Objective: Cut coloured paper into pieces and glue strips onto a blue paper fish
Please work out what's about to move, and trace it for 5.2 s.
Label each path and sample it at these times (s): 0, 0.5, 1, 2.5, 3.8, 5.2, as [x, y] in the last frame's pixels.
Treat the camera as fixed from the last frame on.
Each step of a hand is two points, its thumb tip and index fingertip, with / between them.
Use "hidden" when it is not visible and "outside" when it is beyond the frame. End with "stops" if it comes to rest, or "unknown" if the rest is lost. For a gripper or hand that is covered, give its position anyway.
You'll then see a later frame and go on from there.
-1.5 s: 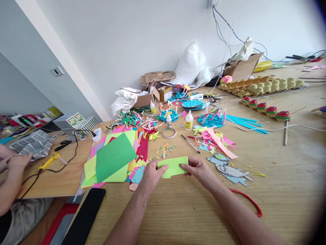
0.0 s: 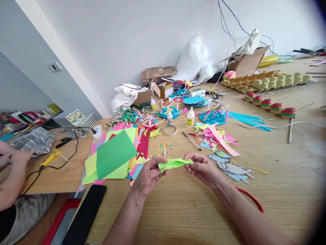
light green paper piece: [175, 163] [174, 160] [171, 160] [178, 173] [178, 164] [177, 165]
left hand: [163, 171]/[164, 161] [166, 165]/[166, 163] [165, 163]/[161, 161] [171, 165]/[173, 165] [178, 165]/[177, 162] [172, 163]/[170, 171]
right hand: [189, 164]/[186, 159] [184, 159]/[184, 160] [185, 164]/[176, 156] [182, 166]/[179, 167] [181, 158]/[181, 166] [180, 162]/[179, 166]

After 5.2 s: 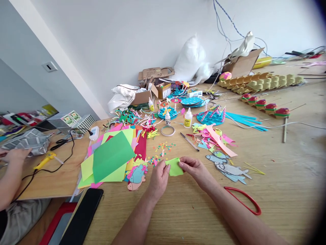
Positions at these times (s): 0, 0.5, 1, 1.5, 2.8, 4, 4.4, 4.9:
light green paper piece: [175, 167] [175, 168] [177, 170] [174, 167] [169, 164] [174, 172] [173, 171] [173, 165]
left hand: [170, 165]/[168, 173] [170, 165]/[166, 174] [171, 167]/[167, 175] [170, 164]/[166, 172] [164, 162]/[163, 169] [169, 164]/[164, 174] stops
right hand: [178, 163]/[177, 168] [178, 163]/[181, 169] [180, 161]/[182, 167] [177, 163]/[181, 170] [175, 167]/[177, 171] [176, 164]/[181, 171] stops

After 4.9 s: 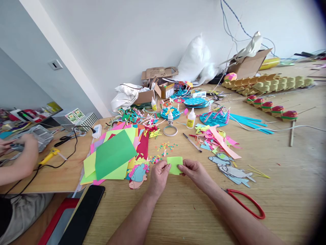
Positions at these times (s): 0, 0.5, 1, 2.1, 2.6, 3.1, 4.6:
light green paper piece: [175, 165] [175, 161] [173, 163] [174, 164] [171, 162] [177, 164] [175, 158]
red-handled scissors: [242, 201] [242, 201] [242, 201] [242, 201] [242, 201] [235, 205] [200, 164]
left hand: [170, 164]/[166, 172] [169, 163]/[166, 171] [167, 161]/[166, 168] [169, 163]/[165, 171] [171, 161]/[172, 161] [177, 163]/[177, 164] [184, 164]/[182, 171]
right hand: [177, 166]/[183, 174] [178, 165]/[183, 174] [177, 168]/[184, 176] [176, 168]/[182, 176] [181, 169]/[186, 179] [233, 202]/[236, 206] [184, 165]/[192, 160]

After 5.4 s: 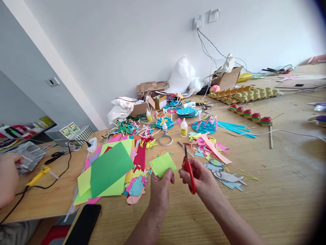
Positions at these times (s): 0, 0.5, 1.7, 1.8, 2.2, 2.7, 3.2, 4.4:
light green paper piece: [163, 165] [163, 163] [169, 168] [169, 168] [170, 167] [171, 168] [173, 172] [176, 178]
red-handled scissors: [190, 172] [194, 200] [196, 200] stops
left hand: [172, 169]/[170, 174] [172, 167]/[172, 170] [180, 172]/[178, 171] [180, 172]/[178, 171] [179, 172]/[178, 172] [176, 172]/[177, 172] [177, 173]/[175, 178] [181, 179]/[178, 185]
right hand: [178, 172]/[184, 171] [183, 194]/[188, 202] [184, 191]/[192, 202] [184, 191]/[193, 202] [185, 189]/[195, 204] [186, 188]/[193, 204] [186, 191]/[191, 204] [186, 191]/[191, 204]

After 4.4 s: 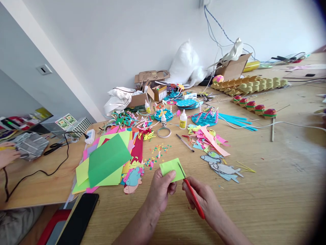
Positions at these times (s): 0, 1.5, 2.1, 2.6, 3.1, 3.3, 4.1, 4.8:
light green paper piece: [172, 170] [174, 175] [174, 173] [163, 163] [165, 165] stops
red-handled scissors: [193, 193] [196, 196] [195, 179] [195, 203] [192, 199] stops
left hand: [177, 171]/[174, 176] [179, 176]/[176, 180] [181, 176]/[180, 182] [172, 167]/[169, 169] [176, 170]/[175, 170] stops
right hand: [181, 183]/[186, 194] [186, 184]/[189, 198] [182, 180]/[187, 176] [183, 192]/[191, 204] [182, 188]/[189, 200] [182, 188]/[188, 200] [181, 187]/[188, 200] [182, 188]/[190, 203]

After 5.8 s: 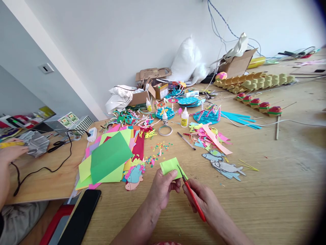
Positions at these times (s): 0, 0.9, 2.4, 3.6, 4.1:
light green paper piece: [171, 168] [173, 173] [177, 178] [174, 172] [167, 164]
red-handled scissors: [193, 195] [193, 196] [195, 195] [194, 178] [193, 200]
left hand: [178, 171]/[179, 173] [174, 169]/[175, 172] [180, 174]/[181, 179] [180, 175]/[178, 181] [176, 167]/[175, 168]
right hand: [183, 185]/[185, 197] [182, 185]/[188, 198] [183, 187]/[186, 197] [183, 179]/[188, 179] [181, 190]/[190, 202]

